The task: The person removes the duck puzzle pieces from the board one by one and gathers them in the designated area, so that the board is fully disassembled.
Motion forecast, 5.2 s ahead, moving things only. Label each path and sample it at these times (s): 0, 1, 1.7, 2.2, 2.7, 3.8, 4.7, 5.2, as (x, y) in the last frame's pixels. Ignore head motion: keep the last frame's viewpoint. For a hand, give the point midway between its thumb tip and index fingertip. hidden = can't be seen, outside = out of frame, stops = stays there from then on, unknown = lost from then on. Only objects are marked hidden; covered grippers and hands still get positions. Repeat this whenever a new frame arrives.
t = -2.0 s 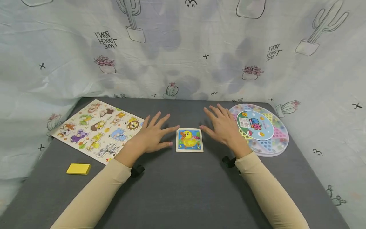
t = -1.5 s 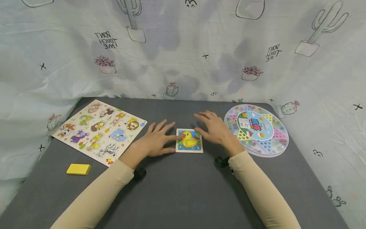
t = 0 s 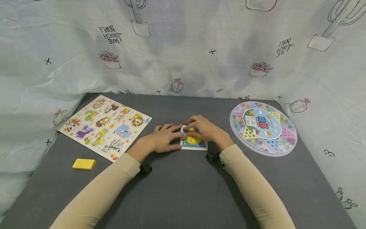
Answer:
blue puzzle piece with orange duck beak: (186, 131) (186, 131) (186, 131) (186, 131) (186, 130) (190, 128) (193, 123) (199, 122)
right hand: (183, 133) (184, 134) (185, 135) (185, 135) (186, 134) (189, 128) (192, 124) (198, 122)

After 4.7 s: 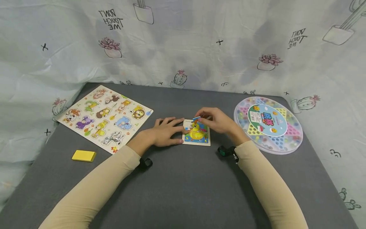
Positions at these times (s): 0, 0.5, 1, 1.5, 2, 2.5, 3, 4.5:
blue puzzle piece with orange duck beak: (197, 119) (203, 118) (209, 120) (216, 128) (217, 131) (214, 132) stops
right hand: (195, 120) (201, 117) (208, 117) (215, 125) (216, 129) (212, 130) (212, 131) (200, 124)

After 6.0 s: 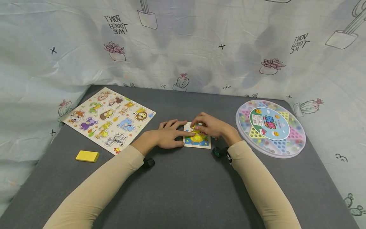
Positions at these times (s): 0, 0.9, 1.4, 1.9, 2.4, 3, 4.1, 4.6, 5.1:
puzzle piece with yellow duck head: (196, 128) (196, 127) (198, 126) (202, 124) (209, 126) (222, 129) (224, 134) stops
right hand: (191, 128) (193, 128) (195, 126) (200, 124) (206, 126) (220, 129) (223, 134) stops

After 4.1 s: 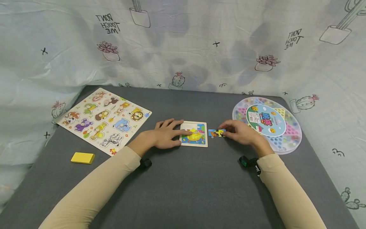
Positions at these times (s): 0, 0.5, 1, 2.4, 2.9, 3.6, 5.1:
blue corner puzzle piece with green patch: (201, 127) (201, 127) (201, 127) (201, 127) (201, 128) (200, 127) (210, 124)
left hand: (184, 137) (184, 137) (189, 139) stops
right hand: (220, 132) (221, 133) (221, 133) (203, 125) (198, 127) (195, 127) (206, 124)

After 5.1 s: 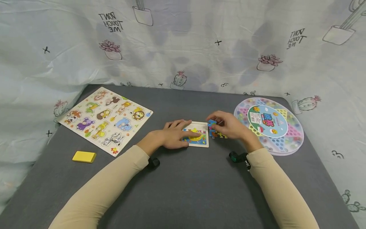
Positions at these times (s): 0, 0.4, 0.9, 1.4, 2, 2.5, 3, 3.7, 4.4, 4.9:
blue corner puzzle piece with green patch: (212, 123) (220, 126) (229, 129) (235, 133) (234, 135) (233, 134) (233, 135) hidden hidden hidden
right hand: (208, 124) (216, 125) (226, 128) (232, 133) (231, 134) (230, 135) (229, 135) (221, 131) (204, 128) (192, 129)

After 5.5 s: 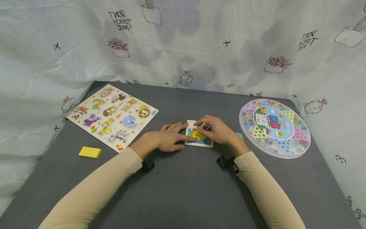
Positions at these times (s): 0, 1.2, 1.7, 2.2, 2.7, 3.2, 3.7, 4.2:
blue and yellow edge puzzle piece: (192, 133) (192, 133) (192, 133) (192, 132) (193, 131) (200, 127) (209, 127) (217, 134)
right hand: (195, 129) (191, 132) (192, 131) (191, 132) (191, 131) (197, 127) (208, 126) (217, 133)

